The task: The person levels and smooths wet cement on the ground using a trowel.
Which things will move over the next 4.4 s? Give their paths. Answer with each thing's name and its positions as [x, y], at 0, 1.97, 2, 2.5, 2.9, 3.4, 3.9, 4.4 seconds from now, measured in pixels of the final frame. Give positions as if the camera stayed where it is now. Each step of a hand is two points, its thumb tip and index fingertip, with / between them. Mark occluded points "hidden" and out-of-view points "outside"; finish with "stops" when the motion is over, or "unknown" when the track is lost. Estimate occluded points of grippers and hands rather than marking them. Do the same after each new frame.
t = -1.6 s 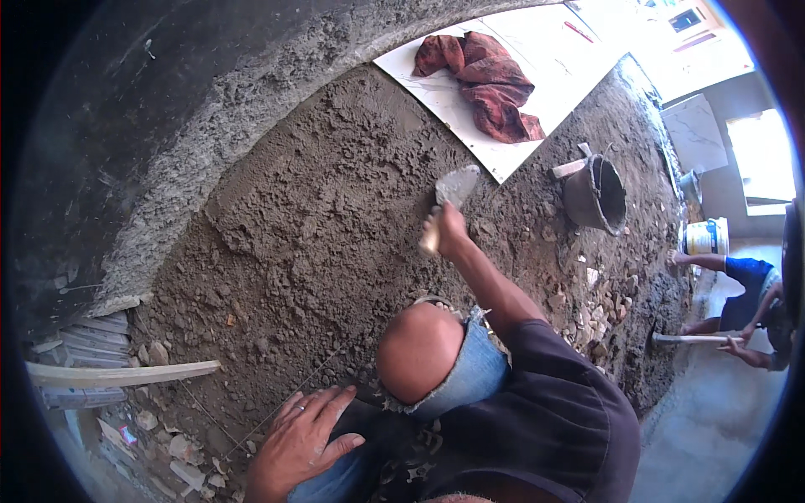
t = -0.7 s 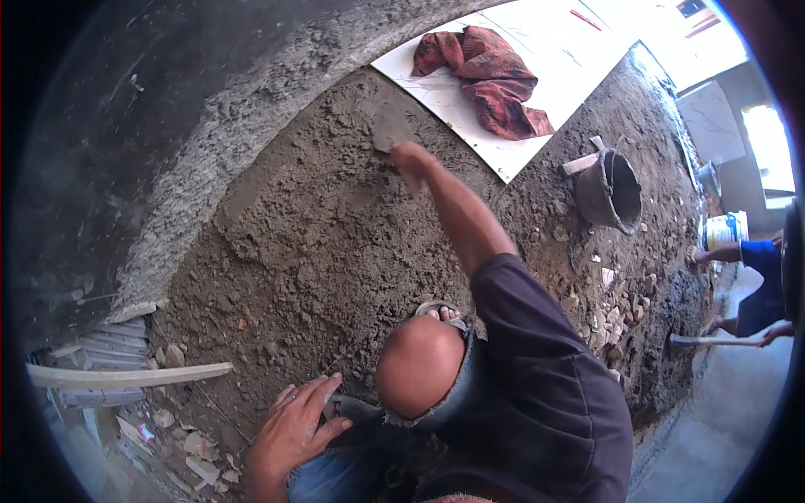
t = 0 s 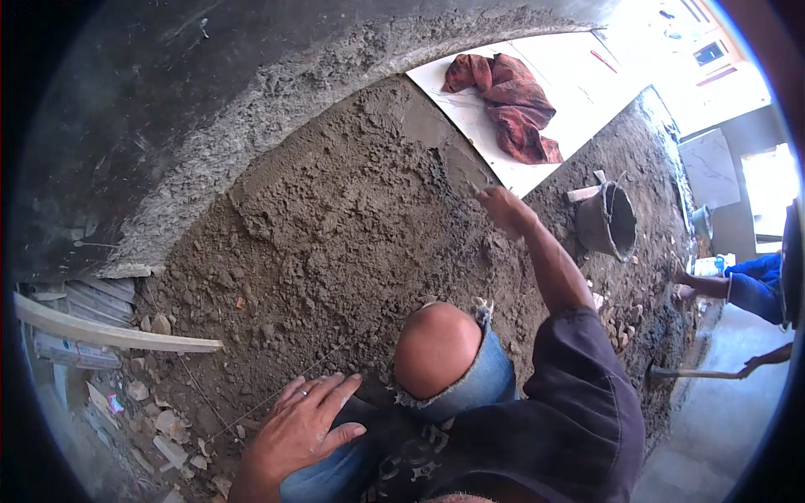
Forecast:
steel trowel with wooden handle: [472, 184] [349, 205] [356, 191] [347, 240] [301, 181] [355, 269] [347, 156] [381, 143]
left hand: [363, 431]/[350, 379] [366, 437]/[354, 384] [369, 439]/[359, 386] [365, 437]/[355, 384] [361, 432]/[350, 377] [358, 440]/[348, 386] [346, 444]/[328, 391] [348, 433]/[333, 380]
right hand: [471, 204]/[480, 205] [362, 233]/[359, 241] [368, 212]/[364, 223] [373, 230]/[369, 225] [310, 187]/[312, 184] [370, 260]/[374, 255] [350, 164]/[361, 169] [400, 155]/[404, 157]

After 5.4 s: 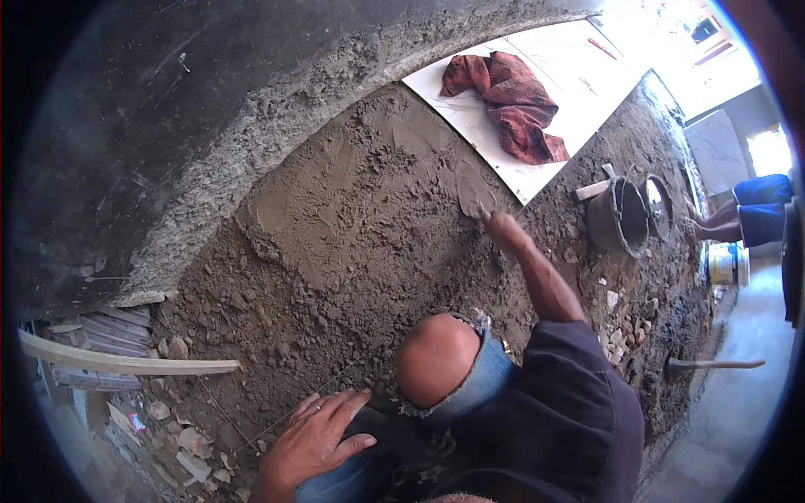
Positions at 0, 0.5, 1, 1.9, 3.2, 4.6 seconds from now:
steel trowel with wooden handle: [478, 202] [418, 129] [464, 176] [484, 218] [347, 256] [514, 222]
left hand: [379, 442]/[368, 392] [367, 434]/[350, 387] [366, 435]/[354, 385] [374, 447]/[359, 396] [377, 459]/[365, 406] [379, 438]/[364, 386]
right hand: [484, 211]/[495, 224] [411, 145]/[414, 144] [462, 185]/[465, 200] [483, 242]/[493, 246] [371, 265]/[379, 258] [527, 239]/[533, 250]

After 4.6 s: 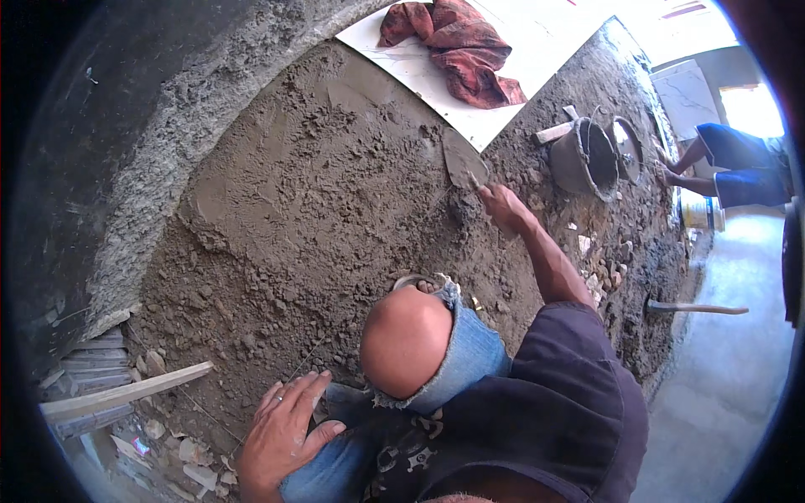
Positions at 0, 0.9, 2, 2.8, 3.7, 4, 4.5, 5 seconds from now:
steel trowel with wooden handle: [469, 171] [509, 206] [480, 199] [473, 182] [484, 200] [473, 207] [467, 187] [438, 202]
right hand: [486, 188]/[493, 199] [535, 221]/[538, 214] [481, 212]/[464, 221] [476, 192]/[456, 198] [494, 212]/[486, 227] [486, 218]/[479, 236] [476, 199]/[468, 214] [452, 215]/[453, 227]

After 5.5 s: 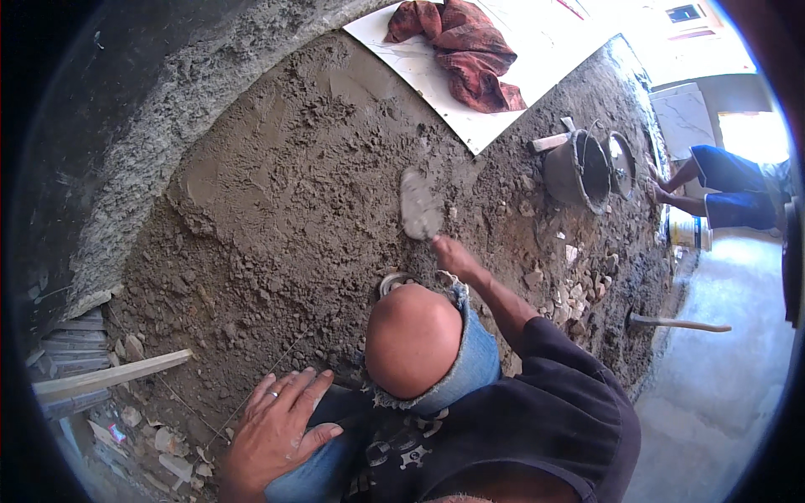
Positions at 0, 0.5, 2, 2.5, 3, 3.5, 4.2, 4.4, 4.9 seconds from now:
steel trowel with wooden handle: [424, 220] [457, 205] [393, 144] [352, 134] [399, 92] [531, 211] [471, 187] [450, 188] [418, 149]
left hand: [344, 433]/[324, 376] [341, 436]/[322, 378] [332, 436]/[308, 377] [329, 435]/[304, 379] unknown
right hand: [437, 237]/[438, 249] [462, 223]/[463, 236] [386, 148]/[372, 157] [365, 160]/[376, 165] [419, 122]/[424, 111] [521, 247]/[531, 235] [477, 210]/[474, 215] [448, 203]/[442, 210] [408, 151]/[397, 156]

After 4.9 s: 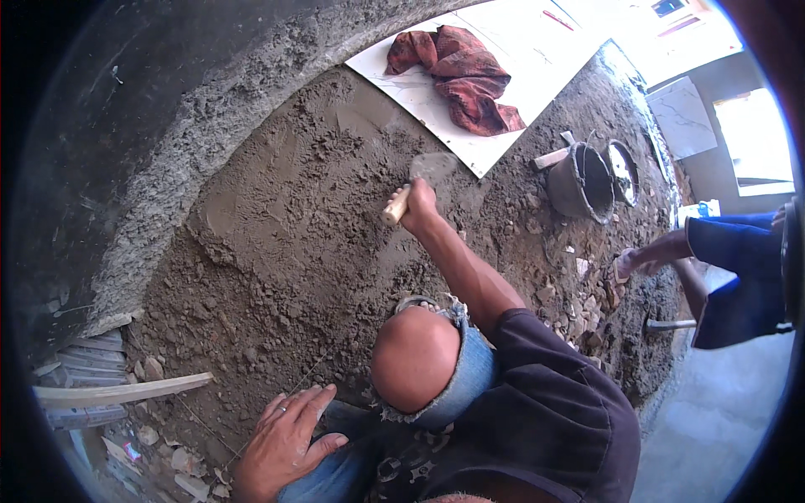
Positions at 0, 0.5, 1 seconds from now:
steel trowel with wooden handle: [425, 176] [505, 223] [485, 224]
left hand: [348, 440]/[328, 388] [345, 440]/[328, 387] [339, 422]/[326, 375]
right hand: [416, 178]/[406, 184] [499, 234]/[493, 239] [425, 261]/[410, 250]

